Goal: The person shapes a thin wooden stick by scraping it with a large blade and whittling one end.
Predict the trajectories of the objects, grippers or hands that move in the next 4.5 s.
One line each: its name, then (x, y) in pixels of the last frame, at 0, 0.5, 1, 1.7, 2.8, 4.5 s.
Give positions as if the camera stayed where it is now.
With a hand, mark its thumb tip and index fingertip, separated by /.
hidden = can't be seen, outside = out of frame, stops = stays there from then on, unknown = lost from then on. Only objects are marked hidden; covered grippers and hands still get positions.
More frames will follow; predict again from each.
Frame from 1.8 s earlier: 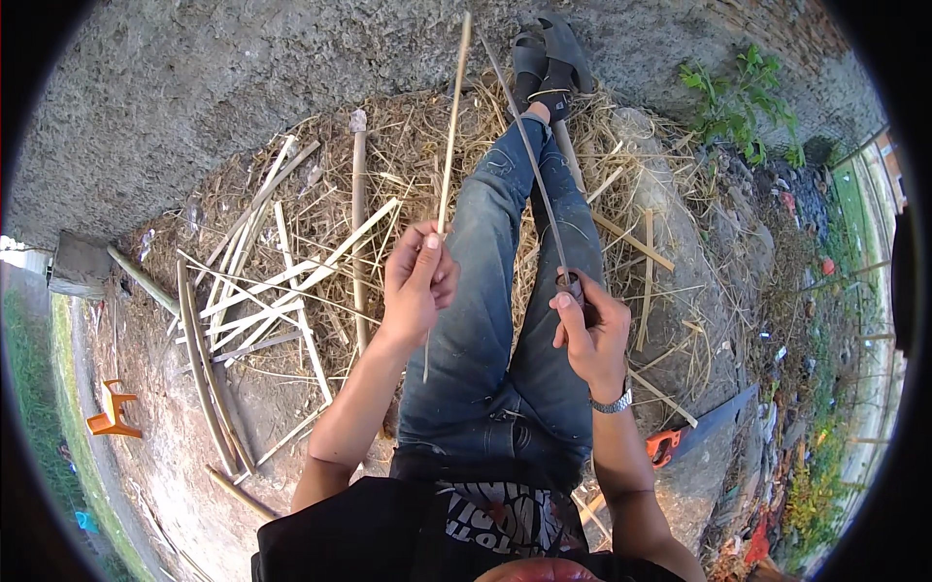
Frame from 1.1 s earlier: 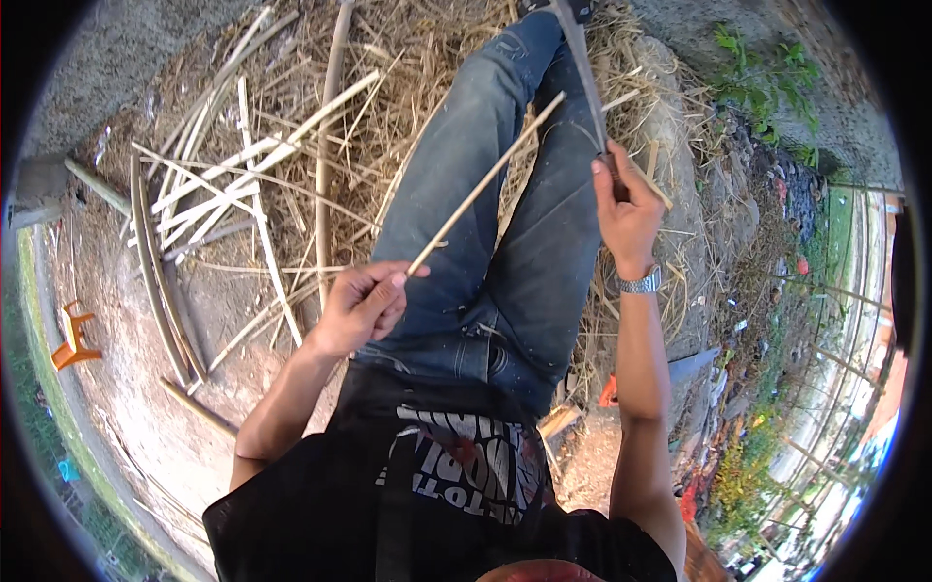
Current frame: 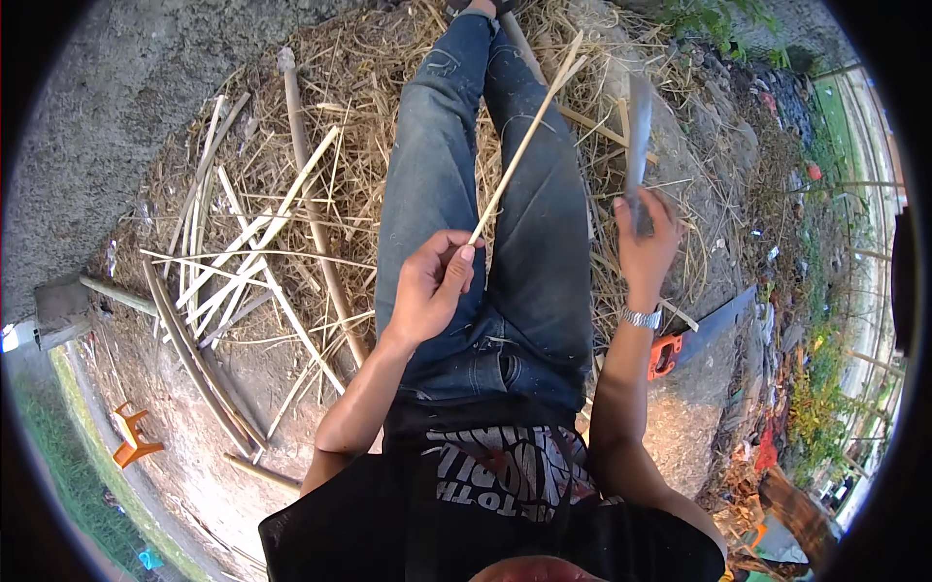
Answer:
thin bamboo stick: (510, 169) (583, 95) (516, 129) (572, 72) (477, 187) (406, 137)
machete with wooden handle: (638, 153) (601, 187) stops
left hand: (472, 244)/(481, 239) (519, 178)/(521, 171) (479, 207)/(498, 211) (541, 110)/(554, 130) (465, 167)/(487, 204) (313, 139)/(328, 92)
right hand: (623, 195)/(643, 182) (575, 141)/(574, 141) (771, 129)/(777, 110) (614, 114)/(599, 77) (509, 146)/(507, 140) (592, 105)/(582, 105)

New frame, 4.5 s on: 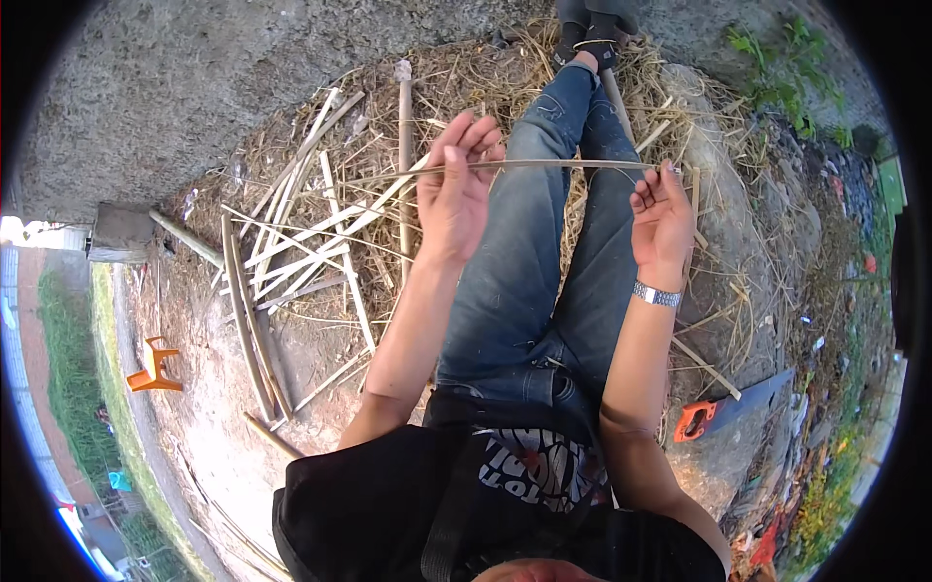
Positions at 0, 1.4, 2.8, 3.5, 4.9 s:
thin bamboo stick: (517, 163) (510, 181) (494, 235) (500, 251) (485, 275)
machete with wooden handle: (665, 246) (665, 246) (649, 176) (491, 206) (451, 244)
left hand: (447, 144)/(463, 110) (489, 222)/(507, 220) (492, 230)/(505, 239) (497, 249)/(503, 262) (480, 279)/(486, 293)
right hand: (667, 166)/(659, 164) (655, 276)/(688, 267) (632, 251)/(642, 242) (543, 233)/(574, 234) (511, 260)/(551, 253)

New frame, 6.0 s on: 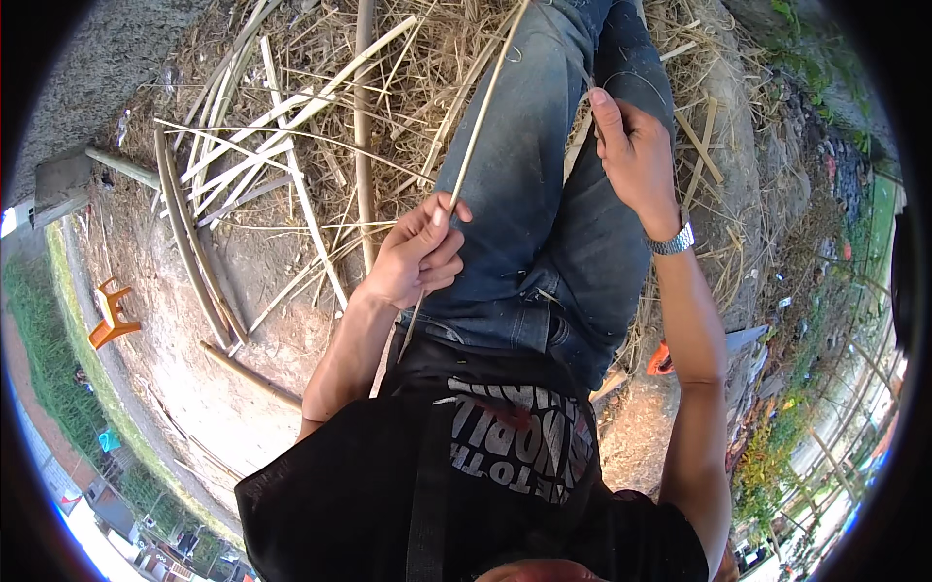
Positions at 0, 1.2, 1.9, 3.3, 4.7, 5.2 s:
thin bamboo stick: (460, 179) (467, 198) (605, 158) (684, 170) (670, 167) (737, 193)
machete with wooden handle: (571, 58) (479, 71) (724, 158) (718, 239) (697, 213) (762, 271)
left hand: (439, 197)/(462, 218) (459, 203)/(482, 206) (594, 174)/(603, 161) (700, 191)/(697, 189) (674, 170)/(664, 169) (733, 188)/(730, 183)
right hand: (590, 89)/(598, 132) (545, 126)/(588, 136) (724, 190)/(701, 212) (698, 263)/(684, 274) (680, 250)/(669, 260) (728, 294)/(703, 286)

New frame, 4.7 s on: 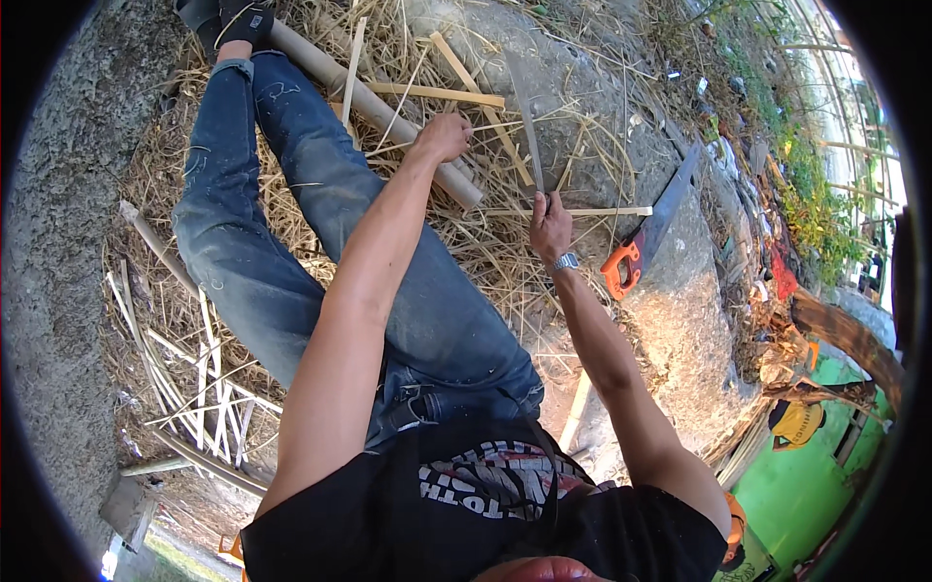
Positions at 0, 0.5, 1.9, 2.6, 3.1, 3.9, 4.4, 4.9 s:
thin bamboo stick: (469, 129) (524, 103) (546, 190) (265, 335) (265, 314) (275, 319) (283, 338) (296, 392)
machete with wooden handle: (529, 138) (629, 132) (821, 194) (278, 292) (274, 299) (267, 312) (279, 330) (260, 302)
left hand: (473, 128)/(467, 134) (512, 106)/(510, 101) (462, 235)/(475, 213) (265, 345)/(274, 333) (262, 325)/(263, 313) (276, 331)/(281, 320) (286, 350)/(290, 341) (297, 395)/(308, 388)
right hand: (543, 189)/(546, 200) (614, 190)/(584, 205) (710, 207)/(718, 218) (320, 334)/(362, 323) (311, 326)/(355, 310) (320, 316)/(354, 284) (326, 327)/(352, 287) (299, 310)/(342, 281)

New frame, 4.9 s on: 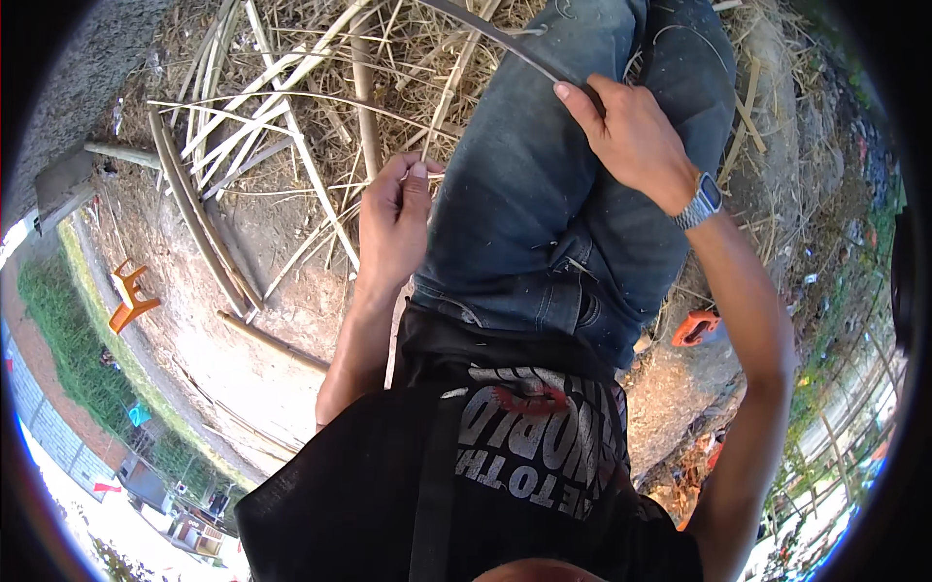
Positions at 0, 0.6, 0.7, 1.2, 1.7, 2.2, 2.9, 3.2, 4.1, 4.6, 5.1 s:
thin bamboo stick: (424, 157) (524, 156) (524, 161) (467, 166) (470, 199) (476, 188) (475, 228) (473, 147) (438, 146) (440, 189) (436, 202)
machete with wooden handle: (507, 41) outside outside (496, 12) outside (483, 25) outside (461, 23) (486, 68) (502, 39) (475, 65)
left hand: (425, 162)/(440, 166) (510, 148)/(532, 163) (519, 164)/(539, 161) (502, 68)/(525, 66) (490, 147)/(521, 143) (514, 89)/(528, 91) (497, 198)/(515, 193) (500, 100)/(511, 93) (428, 161)/(421, 136) (427, 217)/(423, 197) (427, 222)/(426, 198)
right hand: (560, 90)/(605, 115) (551, 77)/(590, 80) (583, 69)/(621, 71) (583, 114)/(619, 139) (662, 34)/(686, 56) (595, 117)/(625, 138) (627, 27)/(657, 47) (563, 93)/(602, 98) (555, 143)/(572, 108) (555, 121)/(557, 86) (544, 141)/(553, 96)

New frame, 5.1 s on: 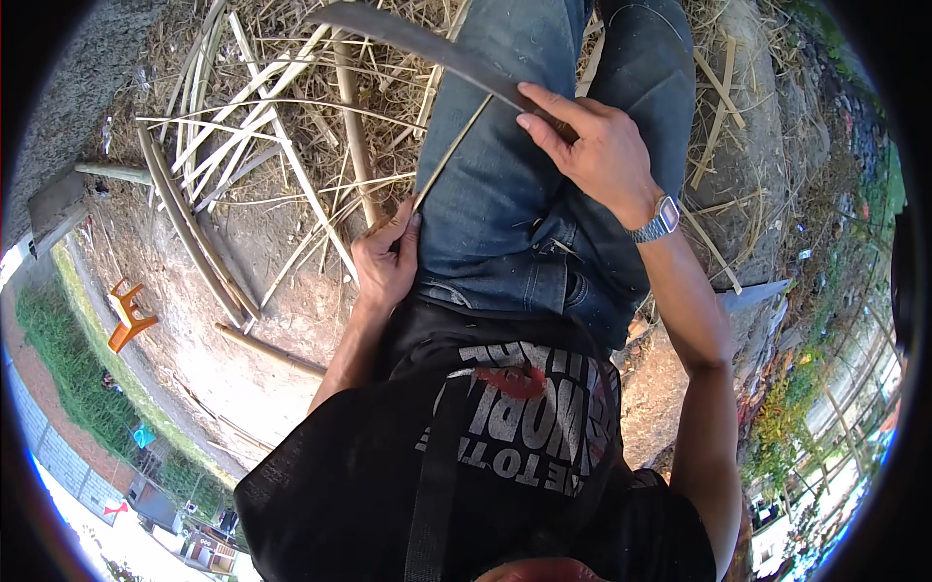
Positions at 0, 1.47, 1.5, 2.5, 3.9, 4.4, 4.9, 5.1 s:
thin bamboo stick: (422, 195) (432, 180) (431, 180) (435, 186) (420, 203) (439, 162) (439, 166) (434, 178)
machete with wooden handle: (451, 58) (451, 94) (452, 93) (435, 124) (494, 61) (473, 84) (467, 89) (508, 75)
left hand: (414, 214)/(412, 191) (426, 192)/(418, 188) (425, 191)/(418, 188) (429, 202)/(424, 203) (411, 220)/(401, 218) (427, 179)/(421, 176) (427, 185)/(422, 185) (423, 192)/(417, 195)
right hand: (522, 125)/(528, 83) (520, 156)/(548, 123) (513, 155)/(545, 125) (519, 169)/(559, 149) (566, 141)/(609, 142) (544, 150)/(588, 151) (533, 152)/(577, 145) (555, 128)/(599, 125)

